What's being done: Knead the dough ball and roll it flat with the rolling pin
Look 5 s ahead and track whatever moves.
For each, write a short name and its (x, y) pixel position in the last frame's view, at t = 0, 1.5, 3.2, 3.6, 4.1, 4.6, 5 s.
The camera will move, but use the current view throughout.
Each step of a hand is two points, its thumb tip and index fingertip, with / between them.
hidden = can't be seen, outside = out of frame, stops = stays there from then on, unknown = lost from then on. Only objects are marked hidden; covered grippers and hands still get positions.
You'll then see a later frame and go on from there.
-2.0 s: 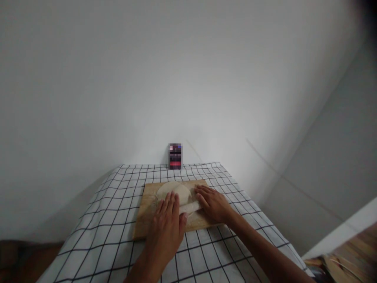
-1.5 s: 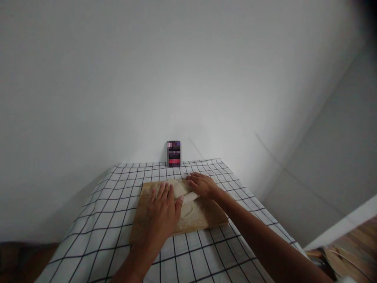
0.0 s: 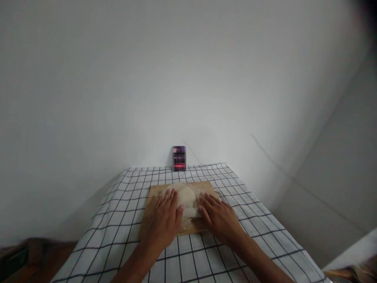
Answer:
wooden rolling pin: (188, 213) (182, 223) (181, 229) stops
flattened dough: (180, 199) (179, 200) (180, 203) (176, 206) (181, 168) (181, 205) (178, 203)
left hand: (181, 206)/(179, 192) (151, 214)/(157, 202) (189, 202)/(195, 192) (175, 208)/(182, 196) (182, 165)/(182, 161) (175, 200)/(171, 201) (189, 210)/(195, 200)
right hand: (200, 206)/(198, 200) (199, 228)/(201, 219) (194, 233)/(199, 219) (194, 232)/(200, 221) (195, 234)/(201, 222) (197, 233)/(202, 222) (198, 234)/(202, 223)

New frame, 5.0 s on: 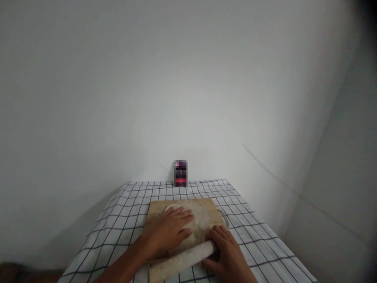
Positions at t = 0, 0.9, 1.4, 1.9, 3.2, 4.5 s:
wooden rolling pin: (184, 260) (184, 265) (184, 264) (180, 233) (177, 228) (179, 233)
flattened dough: (180, 224) (180, 235) (183, 227) (184, 229) stops
left hand: (191, 234)/(198, 222) (179, 207)/(172, 213) (178, 202)/(176, 198) (174, 202)/(176, 205) (165, 210)/(168, 207) (168, 220)/(167, 209)
right hand: (201, 264)/(206, 250) (199, 265)/(206, 252) (199, 268)/(206, 252) (196, 237)/(203, 229) (188, 212)/(188, 215) (190, 217)/(187, 213)

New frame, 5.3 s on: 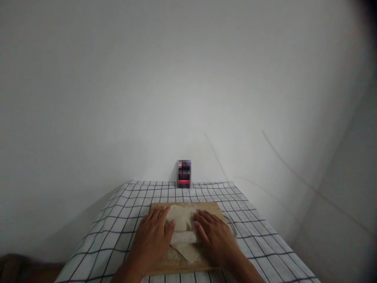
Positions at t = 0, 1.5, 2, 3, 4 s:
left hand: (171, 221)/(170, 209) (171, 233)/(172, 217) (171, 221)/(173, 209) (167, 220)/(170, 211) unknown
right hand: (196, 225)/(192, 218) (195, 225)/(189, 218) (196, 232)/(197, 218) (196, 229)/(195, 222) (193, 237)/(195, 221)

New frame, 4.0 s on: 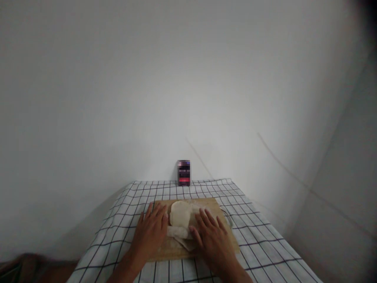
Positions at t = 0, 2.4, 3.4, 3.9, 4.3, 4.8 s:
wooden rolling pin: (180, 233) hidden (190, 223) (191, 233) (189, 226) (191, 229)
flattened dough: (186, 223) (191, 226) (191, 230) stops

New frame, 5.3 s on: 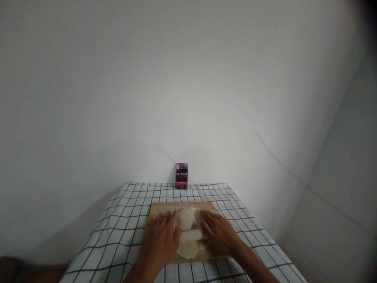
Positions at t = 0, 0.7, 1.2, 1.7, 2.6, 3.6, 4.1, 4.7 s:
wooden rolling pin: (188, 236) (186, 240) (185, 246) (187, 233) (185, 221) (187, 224) (188, 224) (186, 220)
flattened dough: (189, 232) (190, 232) (186, 226) (185, 224) (187, 227) stops
left hand: (175, 227)/(177, 214) (182, 222)/(179, 214) (187, 212)/(184, 208) (179, 203)/(179, 209) (177, 207)/(176, 202) (177, 213)/(179, 206) (180, 214)/(180, 207) (175, 206)/(177, 206)
right hand: (201, 221)/(198, 213) (204, 226)/(206, 236) (204, 227)/(206, 239) (202, 208)/(207, 222) (195, 206)/(192, 204) (194, 206)/(191, 203) (197, 210)/(193, 207) (192, 199)/(194, 207)

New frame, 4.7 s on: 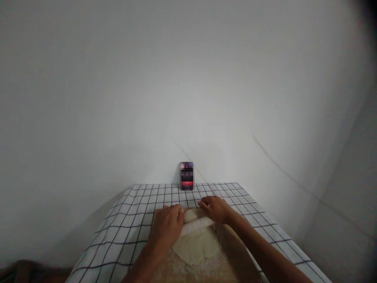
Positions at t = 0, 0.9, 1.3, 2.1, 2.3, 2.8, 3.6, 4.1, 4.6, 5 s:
wooden rolling pin: (194, 226) (192, 223) (195, 229) (194, 228) (195, 229) (193, 221) (193, 219) (196, 228) (196, 232) (198, 234)
left hand: (181, 210)/(183, 210) (179, 207)/(181, 207) (182, 216)/(183, 210) (180, 213)/(179, 207) (181, 215)/(179, 205) (179, 208)/(179, 210) (179, 202)/(178, 205) (181, 214)/(179, 201) (181, 219)/(180, 205) (184, 223)/(183, 207)
right hand: (199, 202)/(202, 210) (197, 196)/(203, 208) (205, 207)/(204, 211) (206, 205)/(207, 210) (208, 208)/(207, 210) (204, 199)/(207, 207) (205, 198)/(208, 206) (211, 210)/(209, 207) (211, 212)/(208, 210) (212, 215)/(208, 211)

